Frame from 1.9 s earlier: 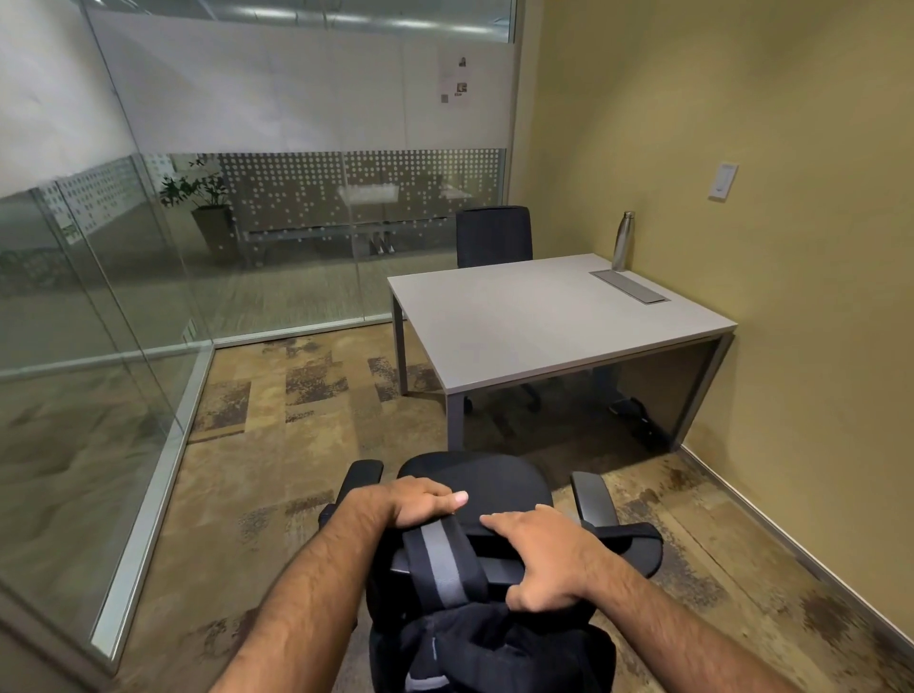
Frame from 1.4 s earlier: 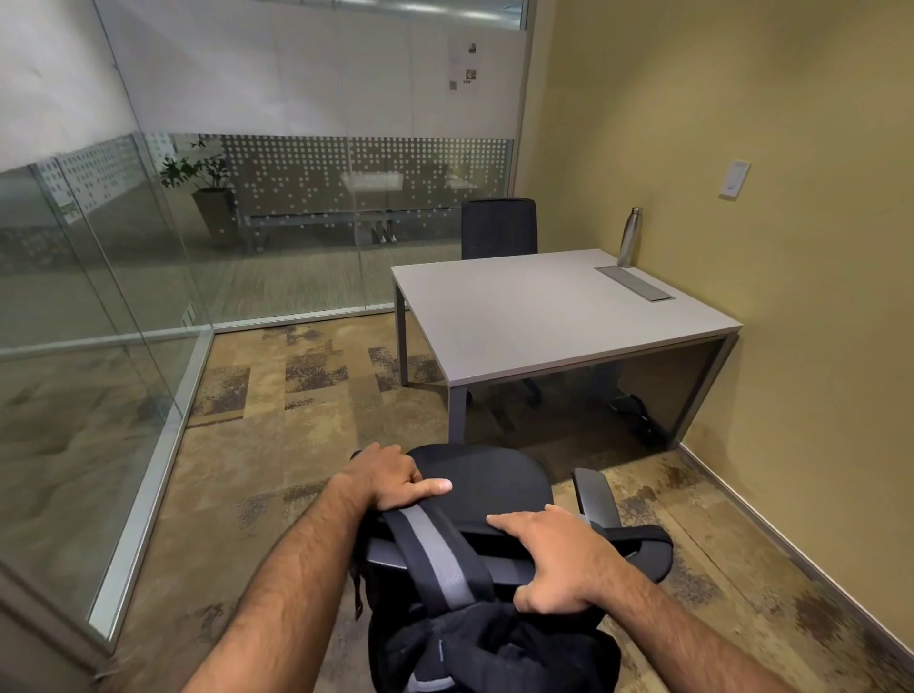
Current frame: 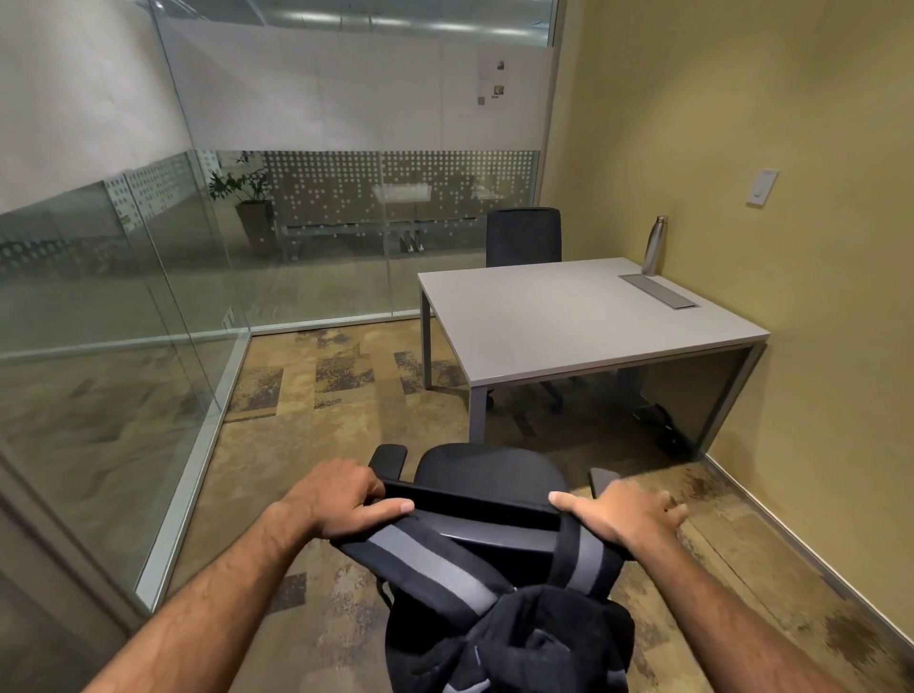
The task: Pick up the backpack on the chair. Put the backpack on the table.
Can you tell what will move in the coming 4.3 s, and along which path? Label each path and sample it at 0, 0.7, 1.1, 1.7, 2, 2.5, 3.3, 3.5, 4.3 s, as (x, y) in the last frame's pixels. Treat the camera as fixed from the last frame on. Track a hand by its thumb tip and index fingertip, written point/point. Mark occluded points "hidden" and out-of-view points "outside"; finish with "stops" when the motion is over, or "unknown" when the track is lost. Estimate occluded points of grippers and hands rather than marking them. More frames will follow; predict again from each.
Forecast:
black backpack with grey stripes: (514, 643) (598, 672) (604, 669) (721, 692) outside outside outside outside outside
left hand: (412, 503)/(353, 510) (545, 585)/(475, 548) (589, 594)/(512, 556) (689, 678)/(611, 611) (831, 492)/(804, 521) outside outside outside outside
right hand: (548, 491)/(613, 491) (601, 499)/(642, 515) (676, 534)/(688, 551) (732, 550)/(771, 557) (806, 490)/(874, 558) outside outside outside outside

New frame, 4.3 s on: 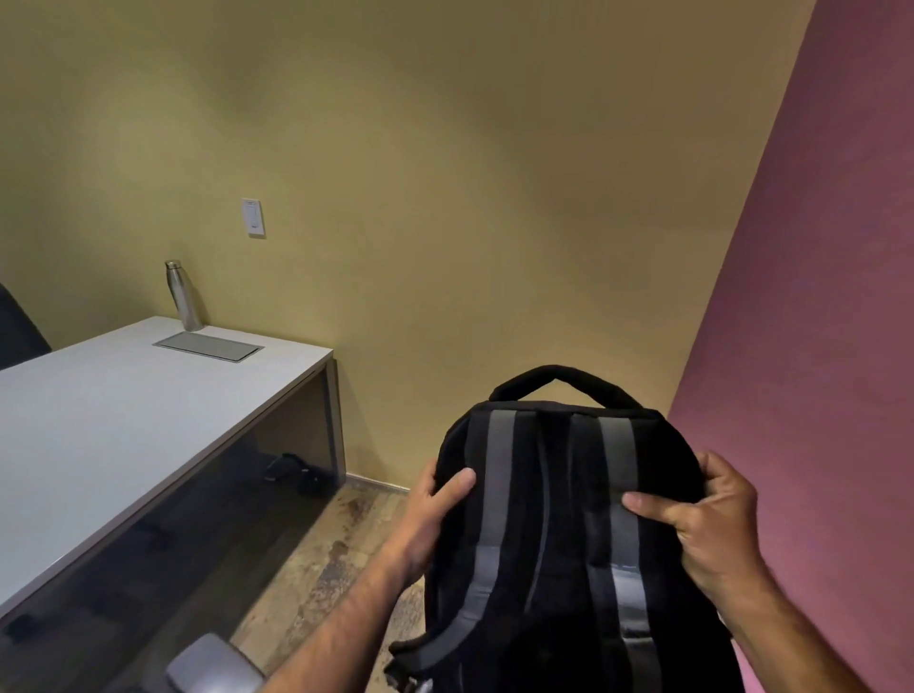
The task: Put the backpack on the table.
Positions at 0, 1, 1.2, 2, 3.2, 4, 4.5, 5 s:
black backpack with grey stripes: (564, 572) (431, 354) (393, 323) (302, 268) (253, 288) (257, 299) stops
left hand: (485, 480)/(467, 456) (392, 316)/(367, 309) (356, 285)/(334, 274) (264, 228)/(248, 220) (233, 258)/(221, 248) (248, 250)/(223, 236) (259, 273)/(226, 258) (235, 313)/(197, 294)
right hand: (622, 509)/(660, 481) (446, 300)/(470, 294) (408, 279)/(430, 274) (310, 225)/(330, 225) (263, 259)/(280, 251) (263, 244)/(273, 222) (280, 264)/(283, 239) (261, 302)/(264, 271)

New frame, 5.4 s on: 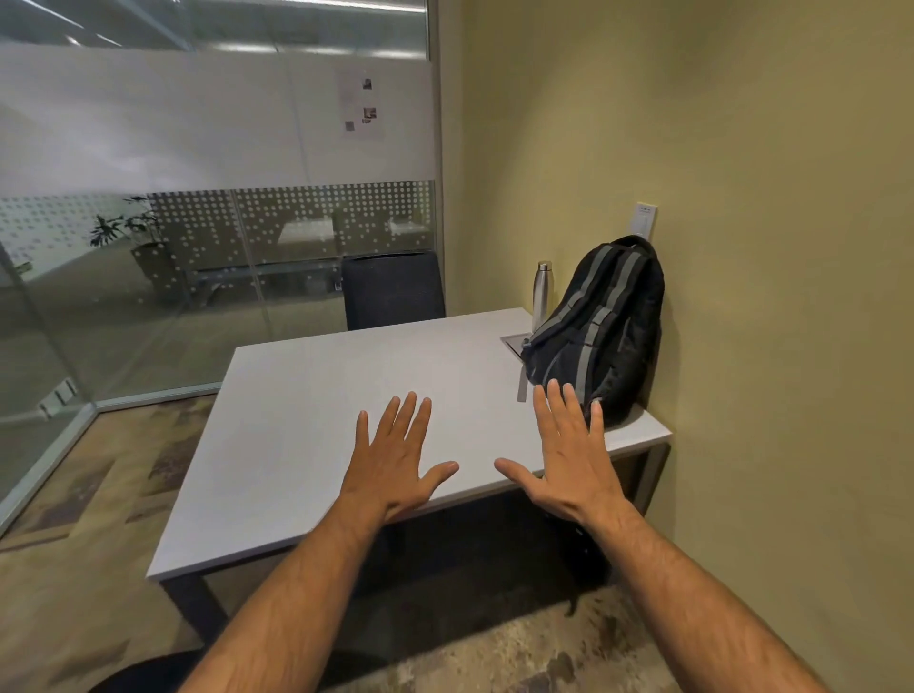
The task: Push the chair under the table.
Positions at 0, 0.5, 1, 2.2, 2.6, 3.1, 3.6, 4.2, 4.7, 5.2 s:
black office chair with armrests: (150, 677) (150, 677) (150, 677) outside outside hidden outside outside outside outside
left hand: (452, 465)/(424, 402) outside/(257, 567) outside unknown
right hand: (494, 459)/(535, 390) (349, 677)/(428, 546) outside unknown

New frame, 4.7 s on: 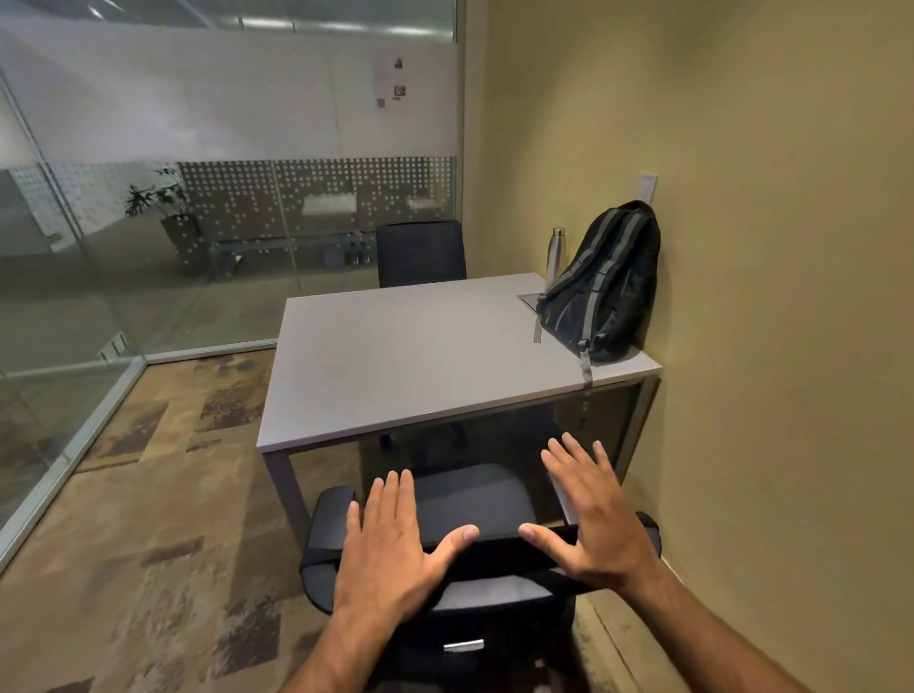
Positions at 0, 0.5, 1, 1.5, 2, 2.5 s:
black office chair with armrests: (474, 569) (491, 477) (495, 422) (497, 399) (481, 384) (475, 380)
left hand: (469, 524)/(401, 466) (499, 431)/(436, 396) (496, 383)/(437, 355) (490, 355)/(435, 335) (473, 336)/(425, 318) (469, 334)/(424, 316)
right hand: (517, 522)/(540, 452) (531, 424)/(550, 371) (519, 378)/(535, 330) (511, 348)/(524, 309) (494, 330)/(508, 299) (489, 326)/(503, 299)

